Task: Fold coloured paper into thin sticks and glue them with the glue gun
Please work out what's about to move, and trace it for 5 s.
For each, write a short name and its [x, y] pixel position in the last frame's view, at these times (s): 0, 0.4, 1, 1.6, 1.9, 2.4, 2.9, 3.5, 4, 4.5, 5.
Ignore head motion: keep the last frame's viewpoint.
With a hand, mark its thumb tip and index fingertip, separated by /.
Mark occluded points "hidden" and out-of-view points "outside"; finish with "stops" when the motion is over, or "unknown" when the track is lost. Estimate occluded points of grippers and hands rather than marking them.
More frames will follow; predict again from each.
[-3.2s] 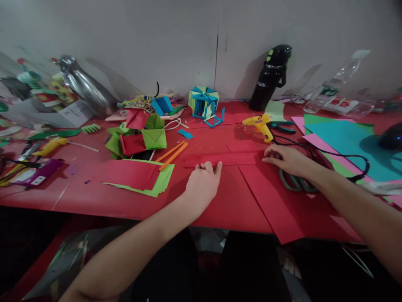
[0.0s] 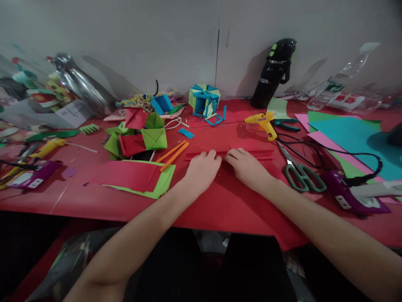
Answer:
yellow hot glue gun: [263, 121] [263, 121] [263, 121] [263, 121] [263, 121] [263, 121] [263, 121] [263, 121] [263, 121] [261, 121] [243, 114]
left hand: [212, 164]/[215, 164] [219, 177]/[217, 160] [217, 182]/[210, 161] [211, 176]/[210, 160] [205, 169]/[208, 167] [203, 163]/[206, 164] [203, 160]/[210, 157] [223, 173]/[219, 156] [218, 174]/[213, 157] [217, 177]/[212, 161] [217, 178]/[212, 161]
right hand: [234, 164]/[224, 162] [230, 175]/[227, 162] [248, 175]/[247, 160] [251, 171]/[248, 159] [246, 161]/[248, 165] [242, 159]/[240, 161] [246, 157]/[235, 157] [234, 170]/[226, 158] [244, 170]/[245, 155] [265, 139]/[271, 135] [238, 129]/[238, 122]

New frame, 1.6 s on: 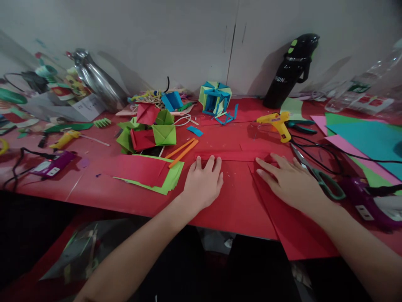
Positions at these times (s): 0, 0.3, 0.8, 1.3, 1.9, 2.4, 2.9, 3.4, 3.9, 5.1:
yellow hot glue gun: [276, 121] [276, 121] [276, 121] [276, 121] [276, 121] [276, 121] [275, 120] [257, 112] [217, 143] [216, 143]
left hand: [221, 174]/[219, 158] [215, 166]/[217, 165] [213, 161]/[216, 162] [212, 158]/[220, 155] [233, 172]/[230, 155] [228, 173]/[223, 155] [227, 175]/[222, 159] stops
right hand: [262, 172]/[259, 159] [258, 161]/[259, 166] [253, 159]/[250, 161] [257, 157]/[245, 156] [244, 170]/[236, 157] [255, 171]/[256, 155] [280, 139]/[285, 135] [251, 128]/[252, 120] [217, 153]/[211, 148] [217, 153]/[214, 151]

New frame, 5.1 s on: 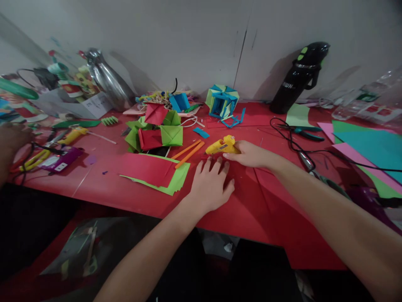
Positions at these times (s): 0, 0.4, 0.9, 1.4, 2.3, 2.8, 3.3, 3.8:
yellow hot glue gun: [223, 146] [227, 145] [231, 144] [232, 144] [238, 144] [244, 144] [248, 144] [249, 144]
right hand: [224, 155]/[221, 153] [227, 155]/[227, 154] [231, 154]/[229, 154] [233, 154]/[230, 153] [239, 155]/[243, 154] [244, 157]/[248, 157] [248, 156]/[248, 155] [248, 155]/[254, 159]

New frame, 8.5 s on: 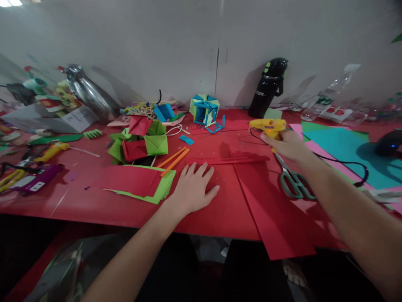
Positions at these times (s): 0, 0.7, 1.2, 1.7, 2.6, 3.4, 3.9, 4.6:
yellow hot glue gun: [270, 126] [246, 128] stops
left hand: [217, 187]/[213, 169] [205, 164]/[208, 166] [205, 165]/[207, 166] [204, 163]/[208, 164] [218, 179]/[215, 161] [205, 176]/[204, 161] [205, 175]/[203, 161] [208, 173]/[204, 163]
right hand: [262, 135]/[264, 136] [248, 152]/[248, 149] [243, 160]/[235, 163] [246, 161]/[236, 162] [232, 168]/[225, 164] [233, 168]/[233, 165] [238, 171]/[249, 164] [243, 171]/[253, 162]

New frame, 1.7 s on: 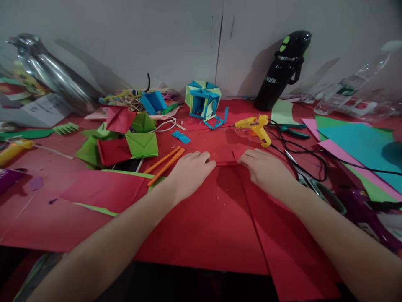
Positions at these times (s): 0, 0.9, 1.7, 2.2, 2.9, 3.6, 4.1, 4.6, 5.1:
left hand: [203, 168]/[207, 170] [221, 189]/[216, 166] [204, 186]/[202, 166] [204, 185]/[202, 166] [208, 183]/[203, 168] [216, 180]/[212, 169] [219, 184]/[219, 168] [225, 189]/[226, 173] [224, 192]/[229, 173]
right hand: [253, 166]/[241, 166] [237, 175]/[228, 169] [238, 176]/[238, 171] [245, 180]/[257, 169] [252, 180]/[262, 167] [241, 181]/[244, 167] [234, 180]/[227, 167] [238, 180]/[229, 172] [239, 181]/[229, 174]

